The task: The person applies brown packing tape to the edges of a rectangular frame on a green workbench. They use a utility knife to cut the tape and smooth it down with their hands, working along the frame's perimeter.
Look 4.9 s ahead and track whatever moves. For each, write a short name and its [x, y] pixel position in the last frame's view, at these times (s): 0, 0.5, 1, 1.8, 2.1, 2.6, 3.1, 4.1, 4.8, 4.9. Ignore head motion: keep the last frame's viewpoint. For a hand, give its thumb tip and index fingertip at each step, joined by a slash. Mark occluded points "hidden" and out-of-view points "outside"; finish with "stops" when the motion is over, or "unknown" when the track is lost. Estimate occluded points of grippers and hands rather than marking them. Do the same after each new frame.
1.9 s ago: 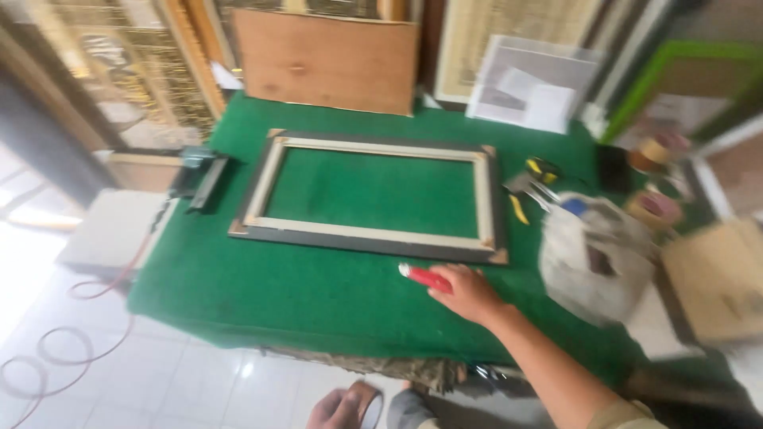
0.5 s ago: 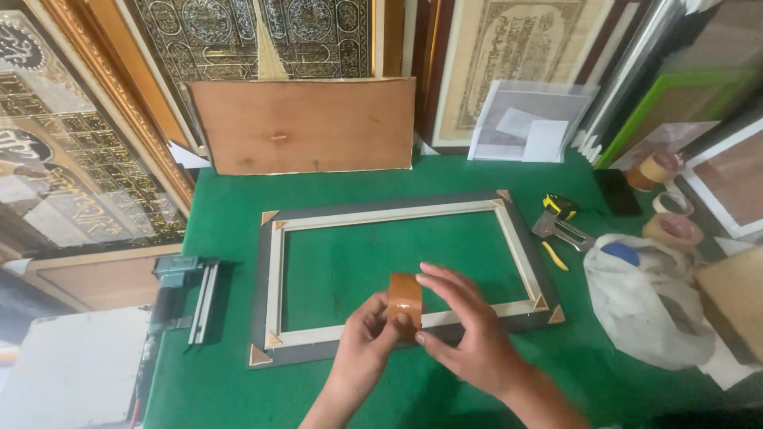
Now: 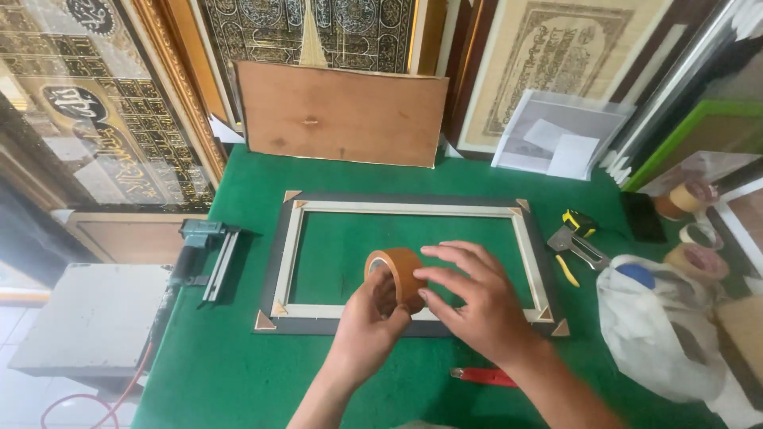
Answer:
brown packing tape roll: [395, 279] [398, 287] [426, 318] [445, 309] [363, 309] [364, 315] [371, 318] stops
left hand: [406, 307]/[415, 261] [413, 319]/[406, 309] [426, 302]/[416, 321] [450, 327]/[434, 300] [375, 328]/[365, 297] [369, 337]/[371, 312] [377, 318]/[372, 316] [376, 326]/[372, 312] [377, 315]/[370, 310] [378, 309]/[371, 310]
right hand: [421, 289]/[416, 272] [424, 296]/[429, 289] [452, 291]/[452, 300] [478, 298]/[474, 302] [561, 297]/[556, 298] [563, 317]/[566, 315] [562, 315]/[562, 324] [561, 316]/[564, 321] [567, 310]/[568, 324] [566, 308]/[567, 325]

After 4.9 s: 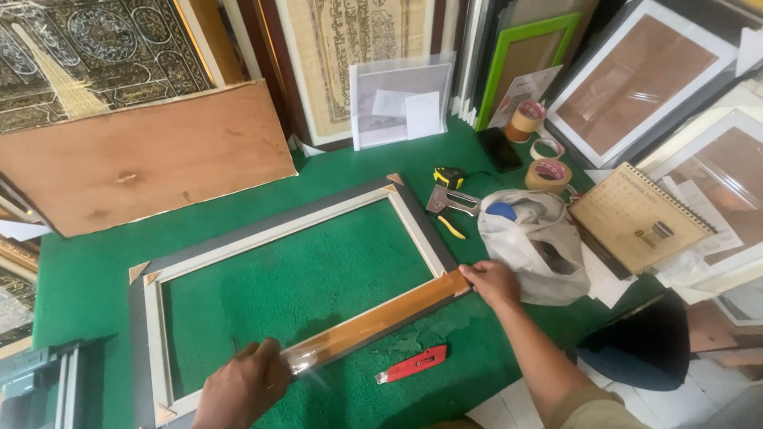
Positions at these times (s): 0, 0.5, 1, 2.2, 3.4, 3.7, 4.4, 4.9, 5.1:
brown packing tape roll: [272, 371] [276, 368] [278, 368] [173, 420] outside outside outside outside outside
left hand: [277, 361]/[271, 364] [281, 362]/[276, 356] [289, 356]/[279, 356] [175, 424]/[191, 386] outside/[124, 414] outside/[134, 418] outside/[140, 405] [251, 404]/[235, 359] [335, 372]/[325, 333]
right hand: [461, 266]/[468, 280] [486, 280]/[481, 274] [391, 336]/[403, 291] [397, 324]/[416, 286] [385, 318]/[410, 285] [237, 409]/[248, 356] [303, 362]/[337, 326] [384, 364]/[389, 345] [521, 329]/[524, 317]

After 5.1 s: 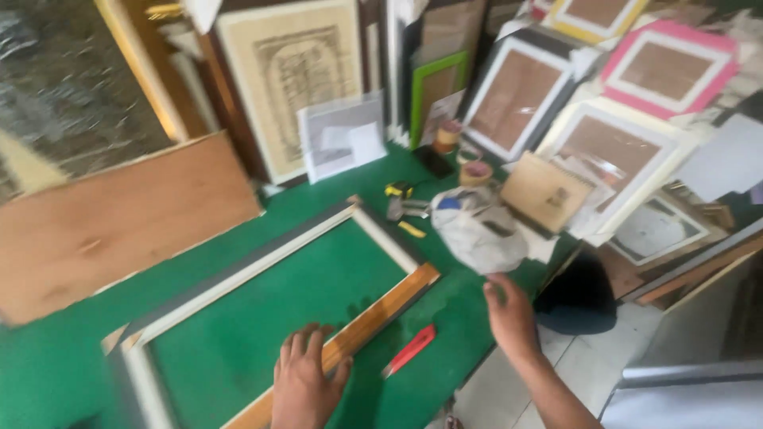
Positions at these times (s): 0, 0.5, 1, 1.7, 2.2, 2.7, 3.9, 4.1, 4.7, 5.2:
white cloth rag: hidden hidden hidden outside outside outside [402, 293] [350, 349] [380, 306] [431, 293]
left hand: [348, 362]/[331, 330] [478, 263]/[484, 233] [527, 227]/[513, 233] outside/[755, 44] outside [753, 35]/[760, 9] [387, 389]/[379, 373] [342, 409]/[337, 388] [331, 406]/[301, 375] [333, 405]/[307, 370]
right hand: [488, 285]/[487, 277] [502, 219]/[500, 204] [565, 191]/[559, 180] outside outside outside [403, 300]/[395, 293] [321, 363]/[317, 361] [377, 311]/[374, 306] [425, 273]/[430, 276]

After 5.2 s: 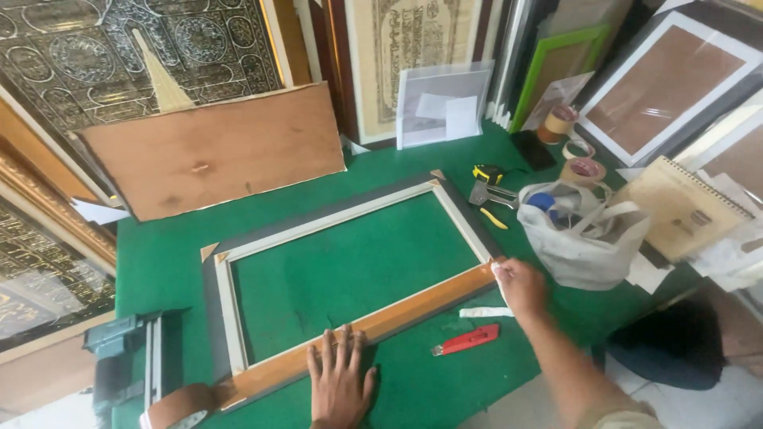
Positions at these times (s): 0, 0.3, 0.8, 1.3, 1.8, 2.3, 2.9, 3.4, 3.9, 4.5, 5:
white cloth rag: [500, 290] [453, 306] [513, 290] [515, 289] [514, 280] [422, 310] [304, 376] [284, 388] [298, 384] [294, 389] [311, 379]
left hand: [378, 369]/[361, 330] [419, 343]/[410, 306] [417, 344]/[409, 306] [420, 342]/[410, 302] [422, 342]/[410, 301] [347, 381]/[338, 341] [202, 420]/[130, 426] [191, 407]/[143, 404] [201, 405]/[149, 395] stops
right hand: [497, 267]/[501, 272] [430, 299]/[435, 305] [513, 270]/[510, 266] [512, 271]/[514, 270] [512, 265]/[510, 260] [385, 319]/[387, 312] [253, 380]/[252, 377] [234, 389]/[222, 380] [237, 386]/[233, 389] [244, 399]/[238, 390] [284, 385]/[273, 376]

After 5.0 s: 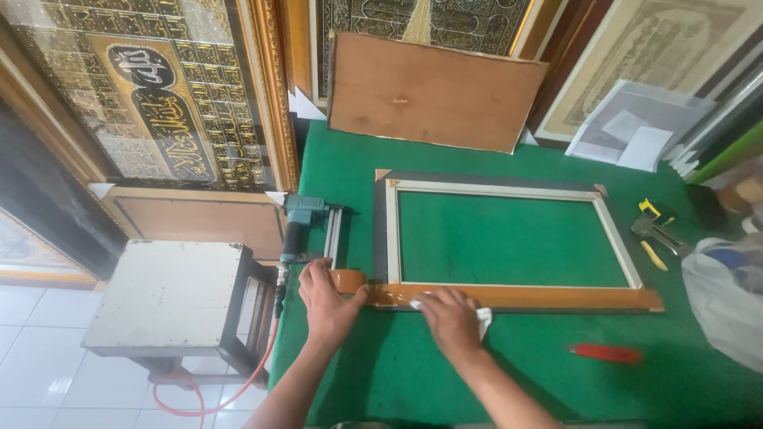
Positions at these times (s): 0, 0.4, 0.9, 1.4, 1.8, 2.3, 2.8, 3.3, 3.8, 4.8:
red utility knife: [606, 353] [606, 353] [606, 353] [606, 353] [606, 353] [606, 353] [606, 353] [606, 353] [594, 343] [391, 298]
white cloth rag: [459, 311] [466, 306] [449, 310] [471, 295] [461, 298] [615, 311] [634, 309] [661, 324] [678, 325] [678, 325]
left hand: [365, 288]/[332, 262] [367, 289]/[329, 261] [367, 287]/[328, 261] [363, 285]/[323, 261] [451, 291]/[439, 261] [474, 300]/[457, 282] [529, 313]/[510, 282] [524, 313]/[512, 281] [515, 303]/[509, 274] [353, 294]/[352, 273]
right hand: [421, 307]/[415, 295] [463, 305]/[460, 300] [397, 302]/[393, 301] [469, 294]/[467, 292] [452, 293]/[447, 289] [624, 296]/[624, 298] [639, 296]/[634, 296] [663, 309]/[662, 311] [588, 351]/[589, 340] [380, 306]/[380, 310]

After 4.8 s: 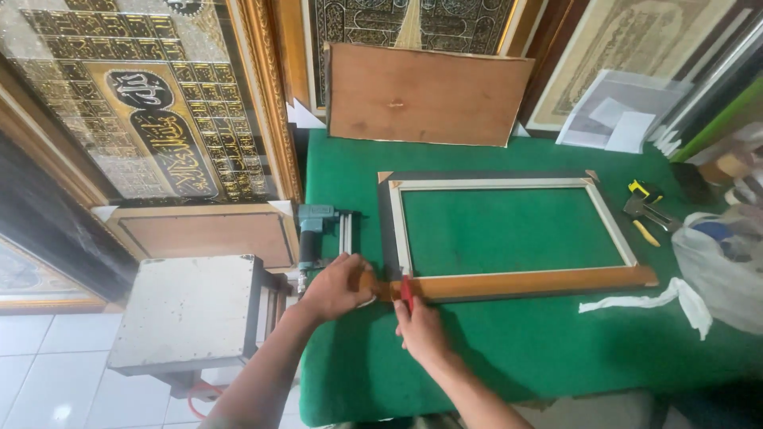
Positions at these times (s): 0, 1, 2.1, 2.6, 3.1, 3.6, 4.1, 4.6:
brown packing tape roll: [361, 286] [364, 288] [366, 296] [404, 300] [493, 279] [583, 265] [572, 263] [556, 270]
red utility knife: [407, 293] [394, 299] [413, 339] [435, 340] stops
left hand: [372, 292]/[369, 273] [389, 280]/[384, 272] [374, 288]/[378, 272] [407, 316]/[400, 286] [523, 293]/[499, 252] [623, 294]/[580, 243] [612, 292]/[576, 239] [590, 298]/[560, 244]
right hand: [397, 301]/[397, 305] [386, 313]/[393, 323] [413, 352]/[419, 342] [423, 307]/[423, 289] [573, 255]/[556, 268] [620, 257]/[594, 260] [598, 262]/[584, 257] [575, 266]/[568, 268]

